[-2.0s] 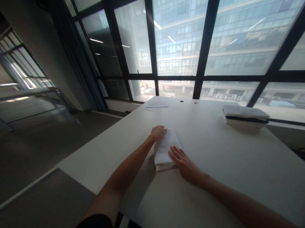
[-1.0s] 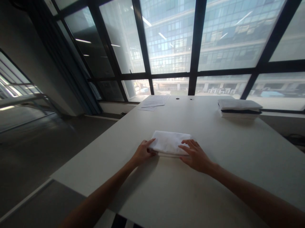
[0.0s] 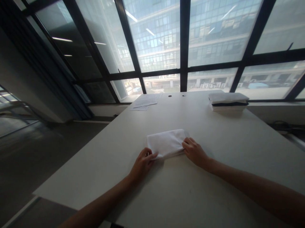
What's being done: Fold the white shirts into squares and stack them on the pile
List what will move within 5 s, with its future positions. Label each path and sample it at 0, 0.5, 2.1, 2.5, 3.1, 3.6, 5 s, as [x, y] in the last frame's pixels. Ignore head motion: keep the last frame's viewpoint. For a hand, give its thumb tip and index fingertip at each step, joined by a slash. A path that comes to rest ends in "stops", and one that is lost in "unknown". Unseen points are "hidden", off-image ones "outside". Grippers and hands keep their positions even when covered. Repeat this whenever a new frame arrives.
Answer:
white garment: [166, 143] [170, 140] [170, 142] [188, 124] [211, 104] [228, 88] [227, 93]
left hand: [154, 158]/[159, 155] [165, 140]/[168, 132] [156, 144]/[156, 143] unknown
right hand: [187, 147]/[183, 150] [166, 138]/[163, 131] [186, 141]/[183, 131] [209, 114]/[203, 111] [218, 104]/[220, 101] [229, 88]/[228, 86] [197, 120]/[196, 116]

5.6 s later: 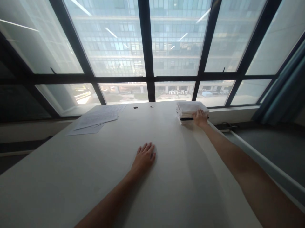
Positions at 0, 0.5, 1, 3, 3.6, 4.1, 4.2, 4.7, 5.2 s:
white garment: [192, 107] [192, 107] [192, 107] [190, 110] [174, 121] [139, 138] [140, 137] stops
white garment: [188, 115] [188, 115] [188, 115] [193, 118] [175, 134] [138, 157] [139, 155] [140, 153] [141, 150]
dark navy garment: [188, 119] [188, 119] [188, 119] [193, 122] [176, 138] [141, 161] [142, 159] [142, 158] [143, 155]
white garment: hidden hidden hidden [193, 124] [176, 140] [142, 162] [143, 162] [143, 160] [144, 158]
white garment: hidden hidden hidden [193, 126] [176, 142] [143, 165] [143, 164] [143, 163] [145, 161]
left hand: [154, 154]/[155, 146] [156, 154]/[155, 145] [156, 154]/[155, 145] [181, 129]/[181, 124] [162, 146]/[163, 138] [123, 172]/[128, 160] [121, 172]/[127, 161] [121, 172]/[128, 161] [125, 176]/[130, 159]
right hand: [193, 113]/[194, 111] [172, 143]/[171, 136] [173, 143]/[172, 137] [207, 119]/[203, 124] [188, 140]/[189, 136] [164, 161]/[162, 148] [165, 162]/[162, 148] [165, 162]/[163, 148] [166, 159]/[164, 145]

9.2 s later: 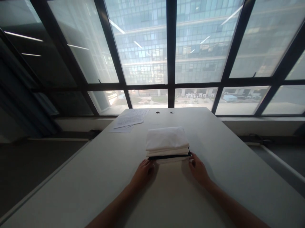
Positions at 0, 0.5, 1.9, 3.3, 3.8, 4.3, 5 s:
white garment: [167, 139] [167, 139] [133, 123] [97, 186] [90, 171] [84, 175] [69, 185]
left hand: [151, 168]/[157, 160] [151, 169]/[157, 160] [123, 125]/[122, 128] [88, 197]/[90, 183] [77, 181]/[75, 171] unknown

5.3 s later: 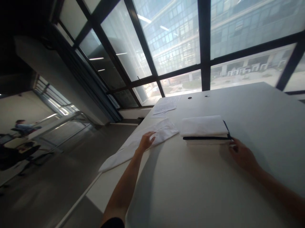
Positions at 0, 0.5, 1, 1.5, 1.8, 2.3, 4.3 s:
white garment: [141, 142] [144, 146] [144, 145] [150, 151] stops
white garment: [203, 127] [203, 127] [203, 127] [206, 125] [204, 124] [146, 111] [137, 151]
left hand: [155, 137]/[157, 132] [153, 144]/[152, 139] [150, 142]/[146, 138] [194, 137]/[194, 126] [194, 121]/[195, 121] [132, 113]/[131, 113] [172, 122]/[172, 114]

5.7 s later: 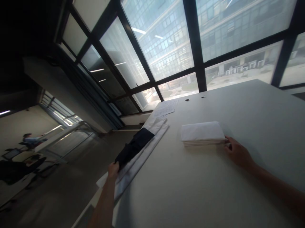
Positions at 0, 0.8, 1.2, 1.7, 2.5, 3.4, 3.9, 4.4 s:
dark navy garment: [134, 147] [128, 152] [125, 155] [134, 147] stops

